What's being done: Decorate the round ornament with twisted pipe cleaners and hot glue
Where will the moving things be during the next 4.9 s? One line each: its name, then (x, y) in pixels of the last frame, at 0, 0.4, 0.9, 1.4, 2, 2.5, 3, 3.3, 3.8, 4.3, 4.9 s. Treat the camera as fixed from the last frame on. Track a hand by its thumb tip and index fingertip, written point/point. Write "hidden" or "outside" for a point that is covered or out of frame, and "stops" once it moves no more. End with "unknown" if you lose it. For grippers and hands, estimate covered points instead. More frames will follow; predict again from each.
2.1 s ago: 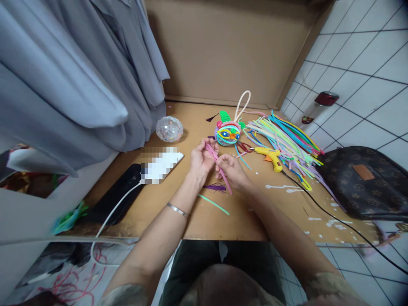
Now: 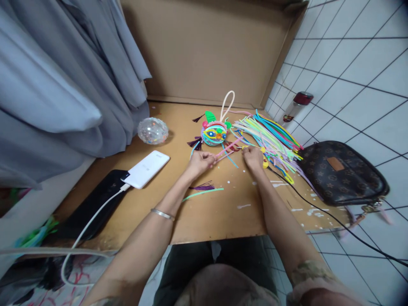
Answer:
pink pipe cleaner: (222, 153) (216, 152) (215, 153) (211, 148) (205, 143) (200, 145) (204, 150) (205, 148) (207, 145) stops
red-handled scissors: (233, 147) (232, 146) (234, 150) (241, 145) (226, 146) (213, 154) (216, 156) (214, 155) (216, 157) (215, 156) (220, 154)
left hand: (218, 157)/(216, 162) (218, 153)/(215, 156) (218, 153)/(216, 156) (215, 148)/(212, 151) (209, 141)/(206, 146) (205, 140)/(203, 146) (210, 143)/(207, 149) (211, 140)/(207, 148) (212, 143)/(208, 149) stops

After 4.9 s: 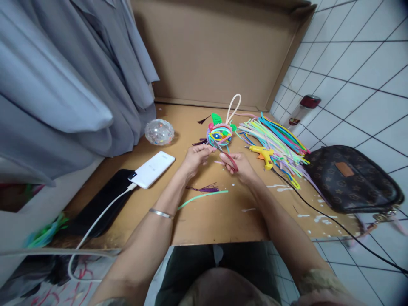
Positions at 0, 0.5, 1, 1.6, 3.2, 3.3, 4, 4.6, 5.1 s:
pink pipe cleaner: (211, 146) (207, 147) (218, 156) (214, 155) (252, 156) (251, 157) (243, 162) (253, 163) (227, 160)
red-handled scissors: (226, 157) (250, 163) (254, 163) (245, 157) hidden hidden (249, 154) stops
yellow hot glue gun: (264, 154) (264, 154) (264, 154) (264, 154) (274, 147) (273, 148) (266, 149) (261, 151) (261, 154)
left hand: (217, 148)/(214, 152) (213, 141)/(208, 148) (233, 159)/(228, 160) (228, 156)/(223, 157) (253, 156)/(249, 154) (256, 156)/(250, 153) (239, 161)/(240, 161) (249, 159)/(252, 157) (223, 160)/(224, 161)
right hand: (218, 154)/(222, 166) (245, 154)/(241, 156) (256, 146)/(248, 156) (244, 156)/(245, 158) (275, 156)/(277, 152) (275, 156)/(277, 152) (268, 157)/(270, 153) (264, 159)/(265, 155) (242, 156)/(240, 154)

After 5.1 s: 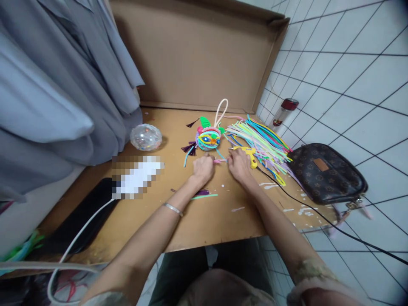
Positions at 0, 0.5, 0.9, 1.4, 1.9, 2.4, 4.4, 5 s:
pink pipe cleaner: (217, 162) (196, 148) (191, 147) (210, 156) (222, 162) (222, 163) (209, 149) (206, 151)
light blue pipe cleaner: (221, 155) (221, 155) (225, 160) (244, 161) (250, 164) (236, 133) (195, 183) (195, 183)
pale pink pipe cleaner piece: (213, 167) (213, 167) (213, 167) (215, 148) (230, 166) (230, 167) hidden hidden
short pink pipe cleaner piece: hidden (217, 157) (234, 169) (257, 167) (269, 177) hidden hidden hidden
left hand: (213, 162)/(214, 163) (197, 151)/(203, 145) (193, 149)/(197, 146) (212, 156)/(213, 159) (235, 167)/(227, 174) (236, 167)/(227, 173) (207, 143)/(214, 151) (198, 142)/(215, 144)
right hand: (230, 157)/(228, 156) (229, 162)/(227, 162) (246, 174)/(244, 176) (251, 179)/(249, 184) (261, 196)/(260, 196) (241, 174)/(240, 180) (271, 135)/(273, 130) (207, 157)/(207, 158)

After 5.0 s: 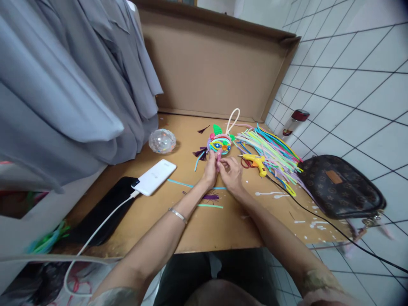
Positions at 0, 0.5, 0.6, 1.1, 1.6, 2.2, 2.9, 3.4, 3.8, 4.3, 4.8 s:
left hand: (212, 148)/(227, 151) (225, 157)/(225, 158) (227, 158)/(225, 158) (222, 154)/(223, 156) (224, 155)/(224, 157) (216, 149)/(215, 154) (213, 155)/(209, 155) (214, 155)/(210, 158) (214, 155)/(210, 156) stops
right hand: (219, 163)/(219, 164) (224, 165)/(225, 171) (223, 166)/(224, 171) (225, 164)/(225, 168) (224, 165)/(224, 170) (223, 163)/(226, 168) (226, 165)/(227, 172) (226, 161)/(228, 163) (226, 163)/(232, 166) (227, 164)/(234, 166) (226, 165)/(231, 165)

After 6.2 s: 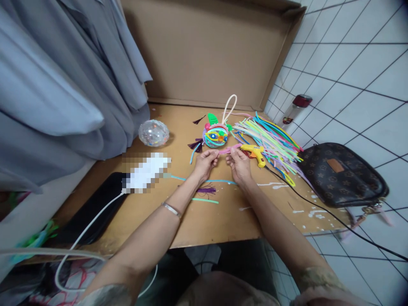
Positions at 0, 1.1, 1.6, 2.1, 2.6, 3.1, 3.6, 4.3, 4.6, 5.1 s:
pink pipe cleaner: (226, 150) (225, 160) (216, 149) (215, 146) (213, 136) (213, 137) (212, 141) (210, 135) stops
left hand: (222, 151)/(217, 154) (229, 155)/(224, 160) (215, 144)/(210, 150) (214, 141)/(210, 147) (208, 131)/(207, 138) (207, 132)/(206, 139) (207, 133)/(205, 141) (208, 136)/(203, 132) stops
right hand: (229, 148)/(229, 152) (225, 163)/(223, 165) (223, 155)/(224, 147) (219, 147)/(220, 146) (218, 138)/(219, 136) (217, 139)/(217, 137) (219, 142)/(217, 139) (215, 138)/(212, 137) stops

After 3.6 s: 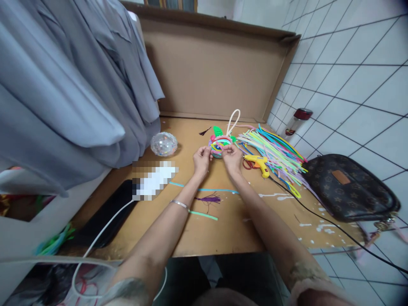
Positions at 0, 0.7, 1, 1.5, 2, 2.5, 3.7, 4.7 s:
left hand: (212, 144)/(210, 152) (214, 146)/(208, 143) (213, 146)/(209, 141) (213, 145)/(211, 143) (212, 145)/(209, 144) (216, 150)/(216, 150) (216, 153)/(214, 159) (214, 155)/(210, 156)
right hand: (224, 152)/(222, 150) (220, 149)/(217, 148) (220, 149)/(216, 148) (222, 148)/(217, 146) (233, 148)/(228, 145) (223, 155)/(221, 156) (226, 157)/(228, 161) (222, 157)/(227, 159)

